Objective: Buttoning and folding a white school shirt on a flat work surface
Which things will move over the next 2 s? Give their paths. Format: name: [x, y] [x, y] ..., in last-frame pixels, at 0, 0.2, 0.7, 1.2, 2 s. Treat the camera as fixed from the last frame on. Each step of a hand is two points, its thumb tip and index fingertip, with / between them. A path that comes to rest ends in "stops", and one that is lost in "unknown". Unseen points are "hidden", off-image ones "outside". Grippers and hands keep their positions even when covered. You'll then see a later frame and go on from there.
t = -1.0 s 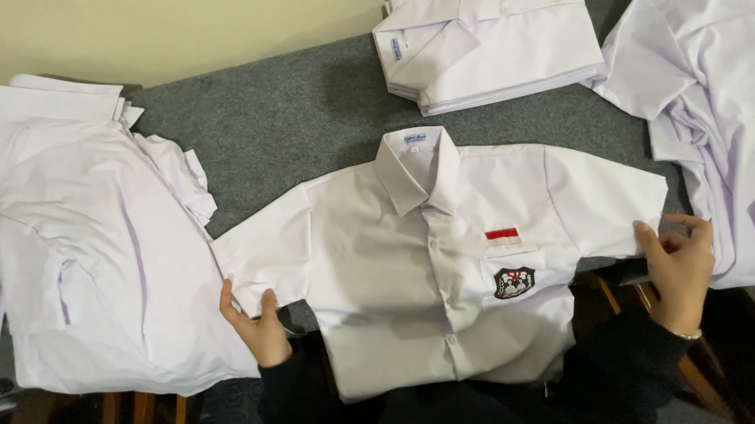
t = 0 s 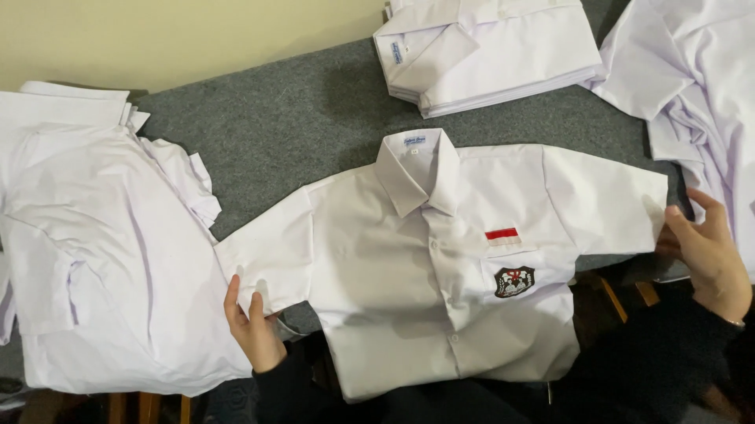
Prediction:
left hand: [254, 292]/[235, 277] [260, 293]/[236, 280] [279, 250]/[274, 229] [378, 217]/[378, 182] [377, 191]/[373, 166]
right hand: [671, 207]/[692, 194] [632, 227]/[674, 214] [616, 181]/[636, 168] [463, 190]/[461, 156] [469, 184]/[459, 155]

